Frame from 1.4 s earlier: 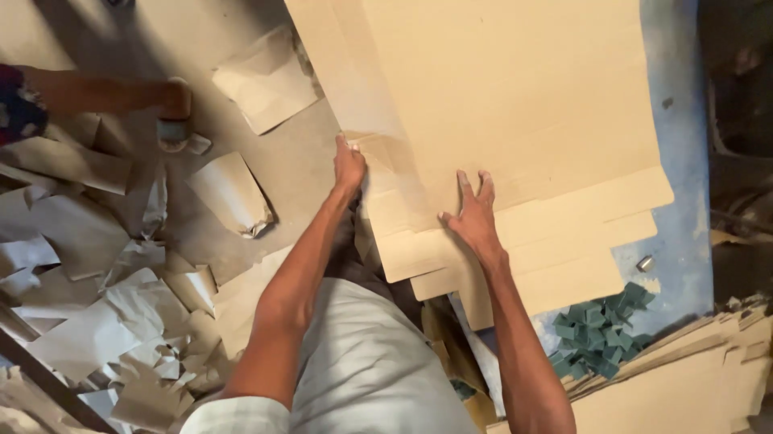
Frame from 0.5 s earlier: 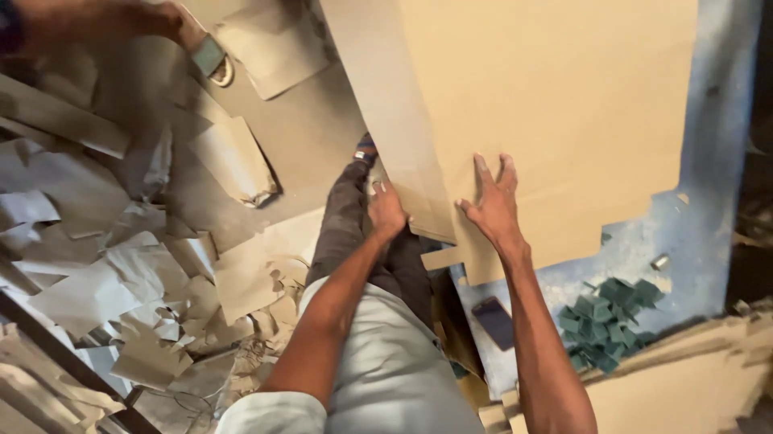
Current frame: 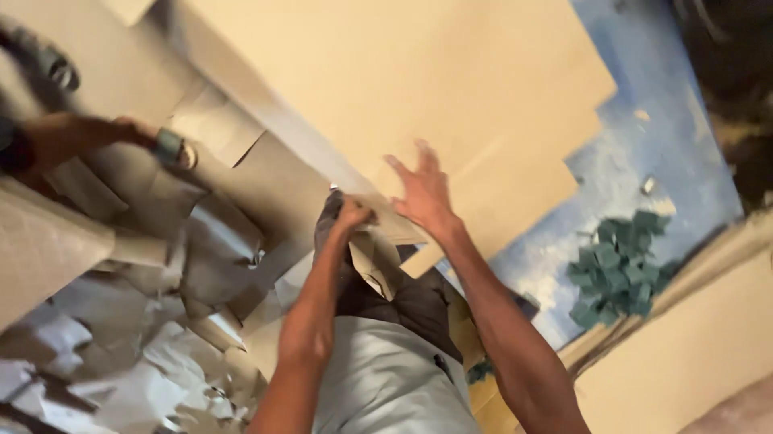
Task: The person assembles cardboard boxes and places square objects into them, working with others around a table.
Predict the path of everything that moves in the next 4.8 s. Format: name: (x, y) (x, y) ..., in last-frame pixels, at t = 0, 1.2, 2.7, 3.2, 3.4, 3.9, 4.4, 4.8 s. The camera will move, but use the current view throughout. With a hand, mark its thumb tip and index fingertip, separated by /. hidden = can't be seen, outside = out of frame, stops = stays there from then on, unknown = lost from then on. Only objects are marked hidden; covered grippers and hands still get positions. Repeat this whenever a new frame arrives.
die-cut cardboard box with yellow outside: (411, 84) (536, 105) stops
green plastic corner protector: hidden (545, 321) (538, 305) (539, 289) (533, 308) (515, 306) (442, 189) outside
green plastic corner protector: hidden hidden hidden hidden hidden (498, 299) (522, 253) (519, 242)
left hand: (371, 211)/(368, 201) (529, 242)/(528, 231) (509, 268)/(553, 256) outside outside/(586, 406) (534, 339)/(550, 319) (444, 185)/(435, 171) outside
right hand: (391, 203)/(387, 156) (529, 337)/(542, 321) (537, 300)/(538, 296) (546, 294)/(537, 295) (541, 311)/(531, 314) (499, 292)/(490, 290) (529, 249)/(523, 244) (531, 239)/(521, 237)

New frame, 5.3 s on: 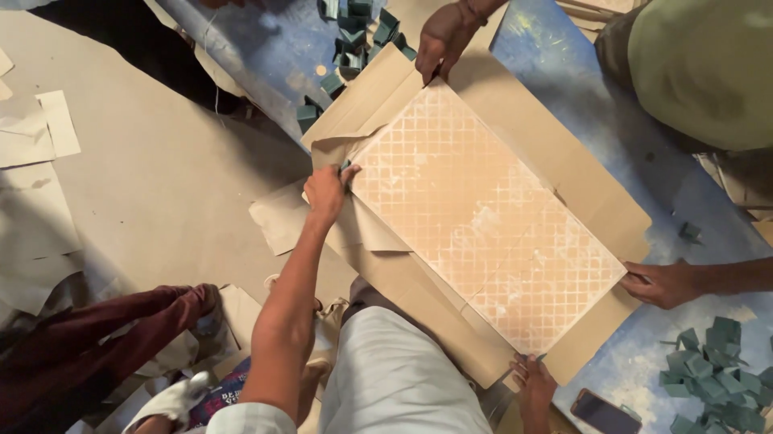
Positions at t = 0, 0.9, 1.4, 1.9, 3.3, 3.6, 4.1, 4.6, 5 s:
die-cut cardboard box with yellow outside: (483, 217) (489, 212) (496, 222) (491, 233) (468, 230) (461, 228) (438, 239) (422, 257) (440, 249)
dark smartphone: (605, 414) (605, 414) (605, 414) (605, 414) (605, 414) (605, 414) (605, 414) outside outside
left hand: (359, 167)/(341, 178) (346, 167)/(348, 167) (348, 173)/(345, 175) (346, 181)/(362, 152) (360, 181)/(346, 190) (342, 175)/(331, 166) (368, 275)/(381, 249) (385, 308)/(401, 302) (416, 340)/(429, 307)
right hand: (531, 356)/(525, 355) (534, 356)/(530, 350) (544, 369)/(540, 362) (544, 377)/(559, 364) (529, 361)/(519, 357) (511, 369)/(504, 370) (500, 370)/(495, 357) outside (532, 414)/outside

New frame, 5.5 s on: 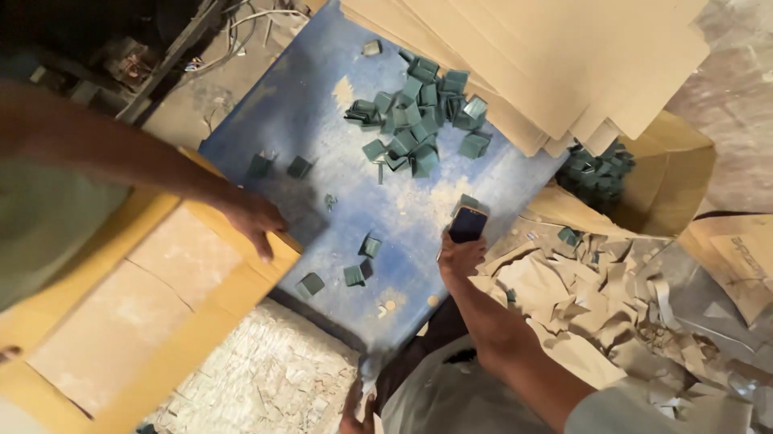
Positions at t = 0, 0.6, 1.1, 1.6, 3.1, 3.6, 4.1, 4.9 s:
die-cut cardboard box with yellow outside: (580, 48) (580, 48) (602, 43) (331, 203) outside (151, 390) (166, 338) (173, 374)
dark smartphone: (466, 227) (373, 254) stops
left hand: (371, 395)/(357, 380) (376, 382)/(371, 370) (377, 317)/(370, 303) (350, 163)/(301, 144) (265, 392)/(275, 384) (257, 382)/(269, 372) (317, 383)/(315, 380) (377, 402)/(377, 395)
right hand: (442, 231)/(480, 239) (530, 170)/(572, 142) (575, 139)/(573, 125) (467, 289)/(457, 283) (289, 396)/(291, 388) (246, 357)/(222, 344) (255, 348)/(233, 334) (365, 223)/(353, 216)

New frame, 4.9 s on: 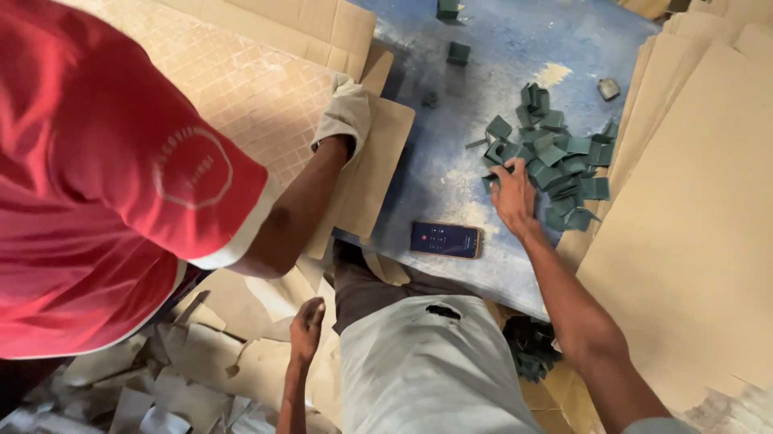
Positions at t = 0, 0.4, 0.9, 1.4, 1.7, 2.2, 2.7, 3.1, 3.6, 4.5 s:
green plastic corner protector: (507, 169) (546, 192) (410, 229) (387, 267) (380, 272) (134, 177) (4, 120) (27, 121) (33, 109) (33, 132)
green plastic corner protector: hidden hidden hidden (522, 130) (540, 125) (452, 180) (354, 217) (264, 251) (312, 197) (326, 199)
left hand: (322, 305)/(319, 299) (414, 268)/(408, 245) (413, 237)/(417, 221) (379, 277)/(386, 256) (365, 278)/(372, 267) (134, 173)/(143, 171) (10, 111)/(19, 122) (26, 110)/(38, 115) (38, 110)/(41, 113) (37, 132)/(41, 134)
right hand: (493, 185)/(493, 171) (539, 187)/(543, 187) (519, 198)/(524, 189) (519, 134)/(531, 119) (529, 125)/(555, 108) (443, 166)/(447, 171) (291, 281)/(283, 266) (266, 245)/(277, 252) (310, 190)/(323, 189) (320, 198)/(334, 194)

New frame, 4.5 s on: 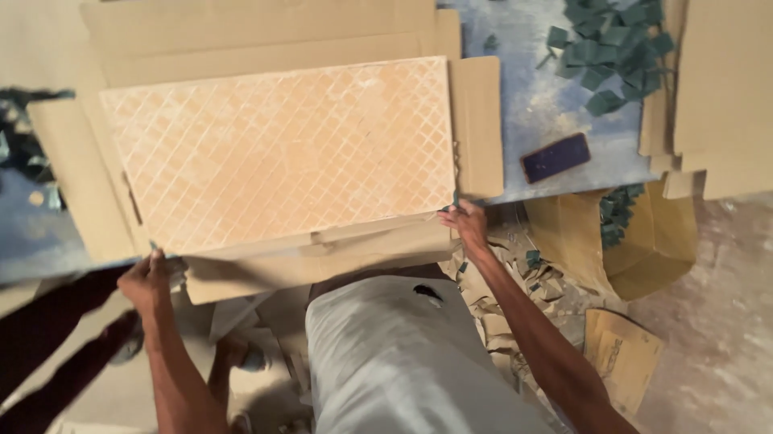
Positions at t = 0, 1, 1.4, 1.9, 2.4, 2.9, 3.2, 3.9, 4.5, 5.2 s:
die-cut cardboard box with yellow outside: (284, 157) (284, 157) (284, 157) (284, 157) (284, 157) (284, 157) (284, 157) (278, 155) (291, 150) (330, 130)
green plastic corner protector: (157, 251) (174, 218) (172, 212) (173, 224) (151, 221) (164, 224) (172, 213) (180, 226) hidden hidden
green plastic corner protector: (452, 205) (470, 189) (466, 195) (468, 189) (465, 193) (465, 194) (473, 181) (468, 185) hidden hidden
left hand: (158, 249)/(157, 250) (167, 214)/(189, 223) (164, 208)/(183, 216) (164, 223)/(188, 228) (150, 218)/(163, 229) (160, 223)/(140, 230) (173, 220)/(158, 225) (172, 228)/(151, 210) (201, 211)/(174, 209) (215, 193)/(220, 214)
right hand: (450, 206)/(452, 199) (469, 186)/(468, 183) (466, 195)/(464, 186) (468, 188)/(469, 174) (466, 193)/(468, 189) (468, 198)/(470, 190) (472, 186)/(483, 197) (468, 183)/(484, 173) (464, 211)/(469, 190) (505, 183)/(502, 189)

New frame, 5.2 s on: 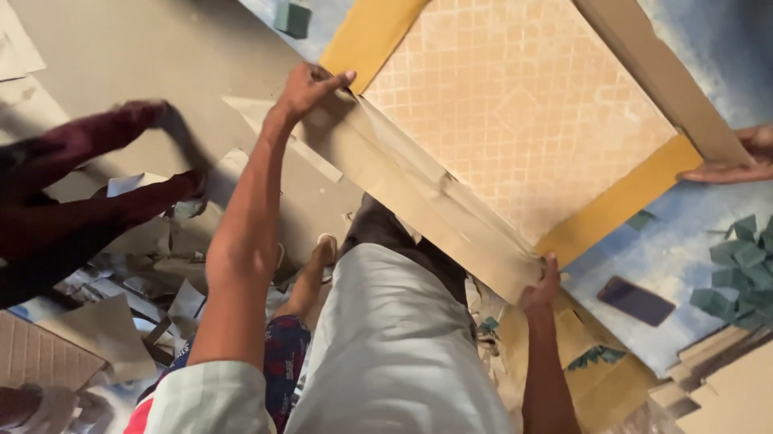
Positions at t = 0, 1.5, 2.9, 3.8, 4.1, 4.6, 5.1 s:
die-cut cardboard box with yellow outside: (513, 121) (473, 102) outside outside outside hidden hidden
die-cut cardboard box with yellow outside: (737, 392) (737, 392) outside (524, 113) (500, 94) (522, 74) (490, 111)
left hand: (349, 79)/(332, 97) (419, 171)/(450, 154) outside (430, 182)/(436, 198) (404, 164)/(399, 163) (478, 142)/(422, 144) (484, 229)/(488, 215)
right hand: (552, 260)/(543, 261) (557, 312)/(544, 300) (740, 341)/(722, 336) (565, 268)/(562, 251) (505, 246)/(502, 229) (527, 151)/(540, 119) (525, 165)/(529, 129)

